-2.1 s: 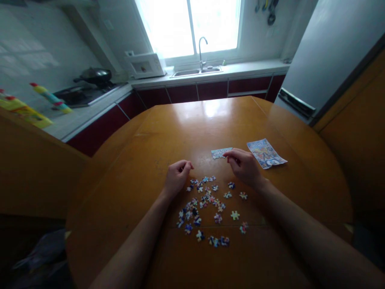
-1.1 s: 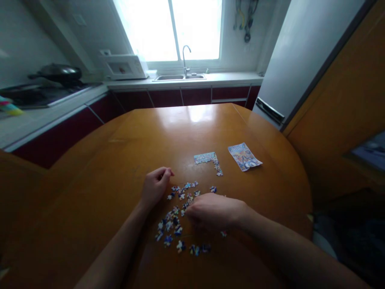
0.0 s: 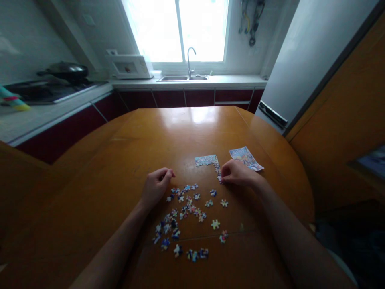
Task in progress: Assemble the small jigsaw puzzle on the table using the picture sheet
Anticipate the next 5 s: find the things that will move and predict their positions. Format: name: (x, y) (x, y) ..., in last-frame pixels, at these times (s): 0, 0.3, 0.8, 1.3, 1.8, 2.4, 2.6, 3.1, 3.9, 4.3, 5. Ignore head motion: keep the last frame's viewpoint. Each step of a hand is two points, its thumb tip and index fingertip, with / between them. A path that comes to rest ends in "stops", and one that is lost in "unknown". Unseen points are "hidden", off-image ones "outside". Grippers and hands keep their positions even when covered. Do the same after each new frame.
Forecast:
left hand: (173, 171)/(174, 178) (173, 171)/(174, 179) (173, 171)/(174, 178) (172, 171)/(173, 178) (173, 171)/(174, 179) (173, 171)/(175, 179) (173, 171)/(175, 179) (170, 176)/(171, 184) (169, 173)/(170, 182) (167, 172)/(168, 181) (165, 172)/(168, 181)
right hand: (222, 182)/(224, 181) (223, 176)/(225, 177) (221, 176)/(224, 176) (221, 175)/(223, 176) (224, 170)/(223, 174) (225, 168)/(224, 173) stops

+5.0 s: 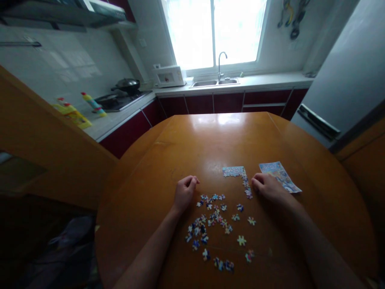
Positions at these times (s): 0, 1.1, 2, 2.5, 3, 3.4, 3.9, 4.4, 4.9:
dark blue and purple jigsaw piece: (230, 266) (230, 266) (229, 269) (241, 227) (250, 197) stops
right hand: (252, 180)/(254, 187) (253, 180)/(254, 186) (234, 272)/(231, 277) (245, 246)/(238, 253) (252, 197)/(248, 200) (254, 198)/(250, 200) (253, 200)/(249, 200) (253, 200)/(248, 203) (259, 202)/(248, 201)

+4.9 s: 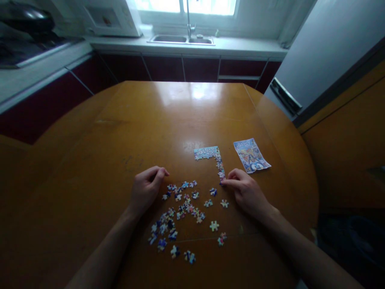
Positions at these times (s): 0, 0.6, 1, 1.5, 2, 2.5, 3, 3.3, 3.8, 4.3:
left hand: (164, 171)/(166, 177) (164, 170)/(167, 177) (165, 170)/(167, 177) (164, 170)/(167, 177) (166, 169)/(168, 173) (193, 163)/(196, 153) (210, 157)/(217, 154) (209, 157)/(218, 155) (198, 142)/(203, 143) (194, 139)/(198, 139)
right hand: (232, 184)/(221, 185) (226, 184)/(221, 183) (225, 184)/(222, 186) (227, 182)/(222, 177) (229, 181)/(224, 177) (227, 184)/(223, 178) (226, 183)/(218, 176) (226, 182)/(219, 177) (228, 178)/(222, 175) (230, 175)/(224, 175)

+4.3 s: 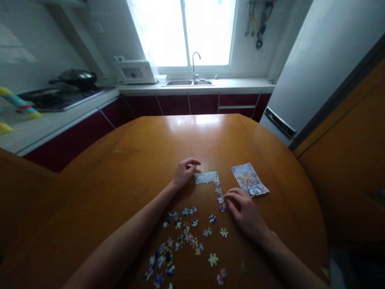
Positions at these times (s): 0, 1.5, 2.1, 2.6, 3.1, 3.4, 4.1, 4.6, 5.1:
left hand: (196, 165)/(200, 165) (189, 178)/(190, 180) (195, 183)/(196, 183) stops
right hand: (229, 200)/(224, 200) (220, 180)/(216, 181) (216, 186)/(212, 186) (206, 205)/(198, 204) (185, 258)/(176, 261) (179, 279)/(173, 282) (209, 203)/(201, 198) (218, 188)/(212, 188) (222, 183)/(216, 184)

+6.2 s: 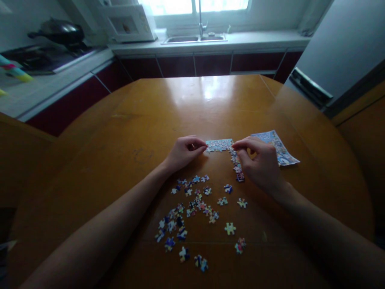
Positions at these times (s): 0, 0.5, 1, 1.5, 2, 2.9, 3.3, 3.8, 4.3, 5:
right hand: (241, 148)/(233, 151) (239, 150)/(230, 151) (256, 136)/(247, 135) (247, 144)/(239, 145) (238, 149)/(231, 148) (236, 152)/(230, 150) (233, 152)/(226, 151) (239, 147)/(229, 144) (239, 148)/(232, 149) (222, 173)/(217, 177)

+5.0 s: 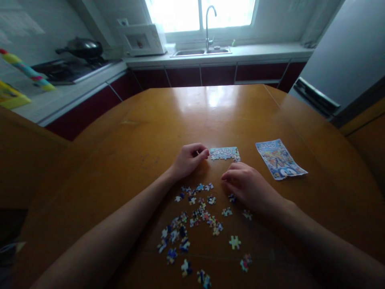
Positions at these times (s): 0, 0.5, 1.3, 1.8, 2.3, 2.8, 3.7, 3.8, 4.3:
right hand: (227, 182)/(222, 186) (225, 189)/(218, 191) (228, 179)/(223, 179) (227, 179)/(222, 180) (227, 179)/(222, 181) (228, 179)/(223, 180) (210, 230)/(211, 231) (208, 258)/(216, 250) (204, 274)/(211, 274)

